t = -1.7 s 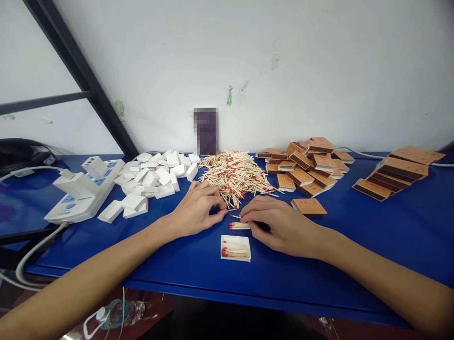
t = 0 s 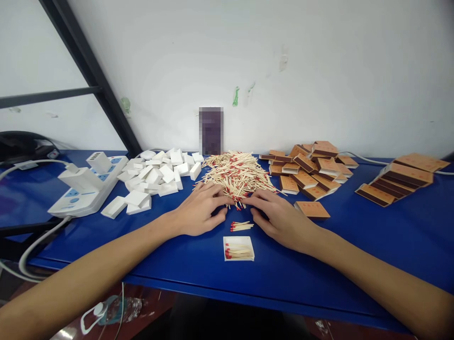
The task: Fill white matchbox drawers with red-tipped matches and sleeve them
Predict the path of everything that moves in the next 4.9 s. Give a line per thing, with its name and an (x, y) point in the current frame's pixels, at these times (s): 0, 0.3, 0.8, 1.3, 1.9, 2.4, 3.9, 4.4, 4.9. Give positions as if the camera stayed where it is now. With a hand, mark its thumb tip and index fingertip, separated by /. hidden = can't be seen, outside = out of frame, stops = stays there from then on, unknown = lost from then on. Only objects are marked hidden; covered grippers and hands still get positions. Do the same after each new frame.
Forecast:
small bunch of red-tipped matches: (241, 227) (241, 227) (241, 227) (241, 227) (241, 227) (241, 227) (239, 218) stops
left hand: (226, 210)/(235, 207) (228, 207)/(234, 204) (229, 209)/(237, 209) (229, 210)/(231, 212) (240, 208)/(230, 209) (237, 212)/(232, 213) (235, 220)/(233, 218) (235, 220)/(231, 219) (235, 219)/(228, 220)
right hand: (253, 209)/(241, 208) (249, 208)/(241, 206) (245, 209)/(241, 212) (251, 209)/(239, 211) (248, 208)/(239, 211) (250, 205)/(241, 205) (244, 220)/(239, 221) stops

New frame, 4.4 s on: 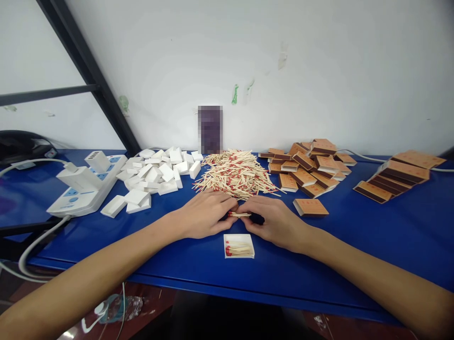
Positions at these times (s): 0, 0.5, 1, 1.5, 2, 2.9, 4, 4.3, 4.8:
white matchbox drawer: (239, 246) (239, 246) (239, 246) (238, 245) (234, 238) (248, 244) stops
small bunch of red-tipped matches: (240, 214) (239, 215) (241, 227) (241, 243) hidden hidden hidden hidden hidden
left hand: (234, 218)/(231, 217) (235, 217)/(228, 218) (233, 227)/(229, 229) (235, 256)/(229, 240) (231, 253)/(230, 230) (223, 202)/(224, 203) (224, 209)/(230, 213) (226, 213)/(232, 213) (229, 223)/(245, 218)
right hand: (245, 215)/(238, 219) (244, 215)/(238, 218) (248, 228)/(242, 231) (243, 245)/(239, 249) (251, 238)/(248, 239) (254, 224)/(244, 225) (255, 217)/(246, 219) (259, 213)/(244, 212) (260, 213)/(262, 218)

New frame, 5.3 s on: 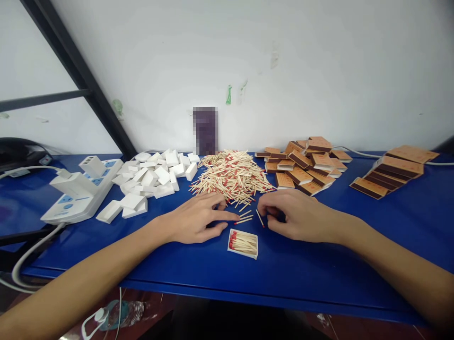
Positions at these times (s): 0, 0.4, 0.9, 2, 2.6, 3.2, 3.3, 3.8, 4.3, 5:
small bunch of red-tipped matches: (243, 218) (243, 218) (243, 219) (245, 221) (245, 221) (240, 229) (240, 229) (243, 227) stops
red-tipped match: hidden hidden hidden hidden hidden hidden hidden hidden (201, 200) (228, 209)
left hand: (225, 224)/(241, 220) (225, 223)/(238, 217) (225, 223)/(240, 218) (223, 232)/(237, 237) (217, 214)/(231, 225) (200, 194)/(203, 195) (201, 196)/(201, 197) (197, 201)/(195, 204) (192, 204)/(191, 207) (219, 213)/(220, 215)
right hand: (270, 219)/(269, 223) (261, 221)/(265, 226) (248, 215)/(243, 214) (254, 203)/(245, 200) (246, 223)/(241, 219) (239, 231)/(236, 232) (239, 232)/(237, 233) (243, 225)/(241, 226) (254, 202)/(248, 199) (249, 199)/(247, 199)

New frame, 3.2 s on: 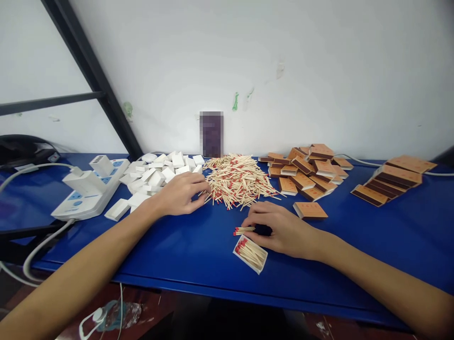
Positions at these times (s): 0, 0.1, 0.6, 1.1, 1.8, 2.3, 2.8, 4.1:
red-tipped match: hidden hidden hidden (206, 201) (233, 211) (232, 212) (232, 212) (250, 219)
left hand: (207, 195)/(208, 197) (207, 197)/(206, 198) (202, 202)/(200, 205) (197, 205)/(196, 208) (224, 214)/(225, 216) (225, 208)/(225, 210) (226, 206)/(232, 192) (245, 215)/(259, 217)
right hand: (243, 233)/(241, 233) (244, 234)/(241, 234) (247, 227)/(246, 227) (258, 205)/(252, 202) (253, 201)/(251, 202) (254, 198)/(253, 201) (250, 202)/(255, 211) (255, 193)/(259, 201)

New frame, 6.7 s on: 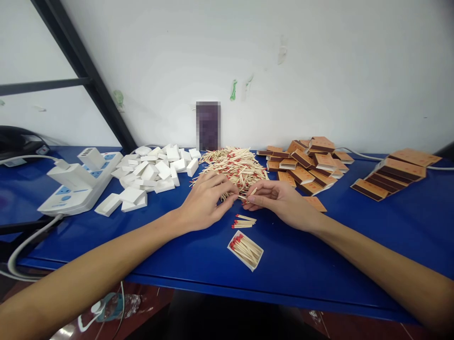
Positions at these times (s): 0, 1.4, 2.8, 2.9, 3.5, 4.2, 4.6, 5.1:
left hand: (235, 194)/(235, 197) (236, 214)/(234, 212) (236, 232)/(238, 217) (237, 230)/(238, 217) (240, 222)/(235, 216) (238, 218)/(235, 214) stops
right hand: (246, 199)/(247, 201) (246, 212)/(243, 215) (250, 229)/(241, 219) (249, 227)/(242, 219) (246, 218)/(243, 220) stops

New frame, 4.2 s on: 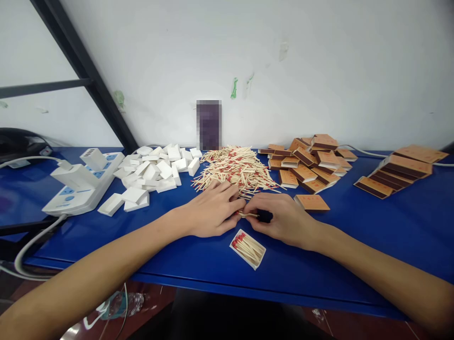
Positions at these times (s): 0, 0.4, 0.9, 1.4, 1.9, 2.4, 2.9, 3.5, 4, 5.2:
small bunch of red-tipped matches: (247, 214) (247, 213) (247, 214) (250, 224) (248, 244) (246, 242) hidden hidden hidden hidden
left hand: (240, 217)/(237, 213) (241, 214)/(236, 211) (241, 215)/(235, 212) (243, 224)/(239, 223) (240, 260)/(236, 233) (240, 262)/(236, 233) (242, 259)/(235, 231) (240, 261)/(229, 235) (239, 260)/(229, 235) (234, 212)/(227, 212)
right hand: (250, 215)/(248, 219) (249, 214)/(247, 216) (251, 215)/(248, 218) (254, 227)/(253, 232) (253, 245)/(250, 256) (251, 247)/(247, 252) (249, 240)/(251, 243) (264, 207)/(265, 211) (256, 239)/(263, 243) (254, 218)/(246, 221)

